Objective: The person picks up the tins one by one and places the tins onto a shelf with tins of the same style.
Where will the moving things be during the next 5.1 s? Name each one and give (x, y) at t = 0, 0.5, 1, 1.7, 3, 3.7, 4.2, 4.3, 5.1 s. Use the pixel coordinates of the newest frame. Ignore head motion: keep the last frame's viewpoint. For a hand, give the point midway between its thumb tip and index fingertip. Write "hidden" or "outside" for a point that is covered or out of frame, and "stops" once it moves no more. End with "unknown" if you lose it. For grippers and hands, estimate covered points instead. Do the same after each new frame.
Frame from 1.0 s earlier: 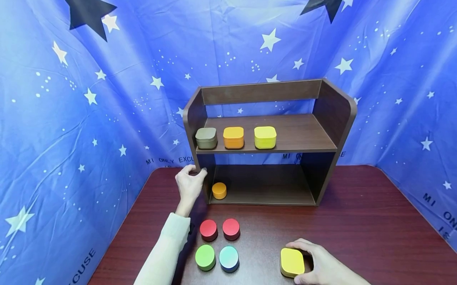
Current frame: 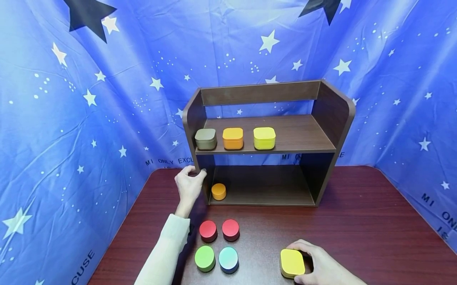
yellow square tin: (291, 263) (292, 261) (293, 259) (296, 248) (301, 216) (301, 195) (302, 184) (303, 182) (303, 164)
right hand: (293, 268) (294, 266) (294, 263) (297, 251) (302, 219) (302, 198) (304, 186) (304, 185) (304, 164)

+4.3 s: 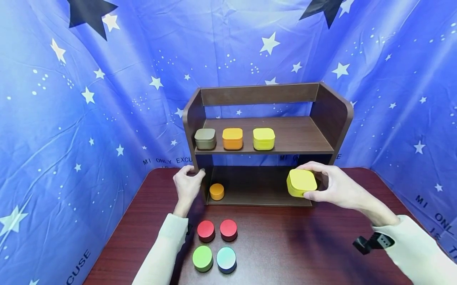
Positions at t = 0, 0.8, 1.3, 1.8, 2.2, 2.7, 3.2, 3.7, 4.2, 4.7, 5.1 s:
yellow square tin: (301, 183) (302, 164) (304, 156) (302, 149) (302, 144) (300, 140) (297, 138) stops
right hand: (303, 185) (303, 165) (305, 155) (305, 149) (305, 142) (302, 137) (300, 136) stops

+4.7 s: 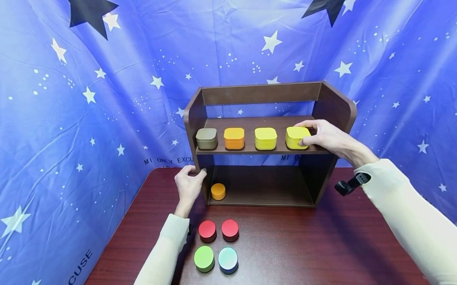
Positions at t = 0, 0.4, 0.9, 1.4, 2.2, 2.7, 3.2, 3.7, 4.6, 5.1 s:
right hand: (300, 136) (300, 133) (306, 137) (313, 144) (308, 176) (284, 199) (264, 210) (255, 213) (242, 220) (240, 221)

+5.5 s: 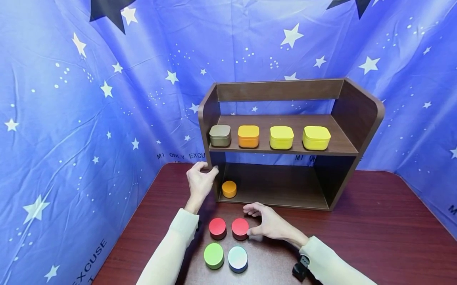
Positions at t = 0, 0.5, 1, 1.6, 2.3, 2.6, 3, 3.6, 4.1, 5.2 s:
red round tin: (240, 229) (240, 229) (240, 229) (240, 229) (239, 229) (239, 229) (239, 229) (241, 228) (242, 226) (243, 218)
right hand: (248, 223) (246, 226) (244, 229) (243, 231) (243, 231) (243, 232) (242, 231) (243, 231) (244, 229) (246, 219)

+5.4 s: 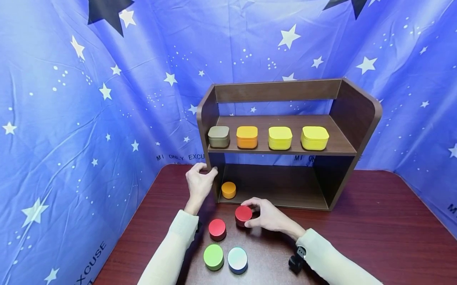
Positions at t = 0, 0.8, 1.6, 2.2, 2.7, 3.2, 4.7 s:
red round tin: (243, 216) (244, 209) (247, 202) (248, 196) stops
right hand: (246, 217) (247, 210) (250, 202) (251, 196) stops

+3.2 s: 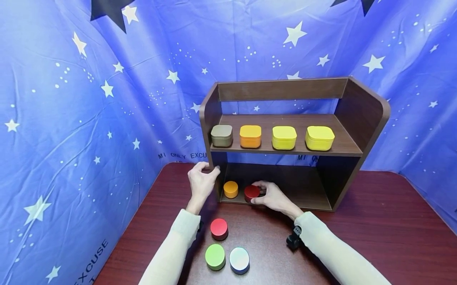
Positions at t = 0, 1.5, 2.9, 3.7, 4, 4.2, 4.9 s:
right hand: (255, 195) (255, 194) (268, 200) (267, 212) (264, 218) (263, 222) (257, 234)

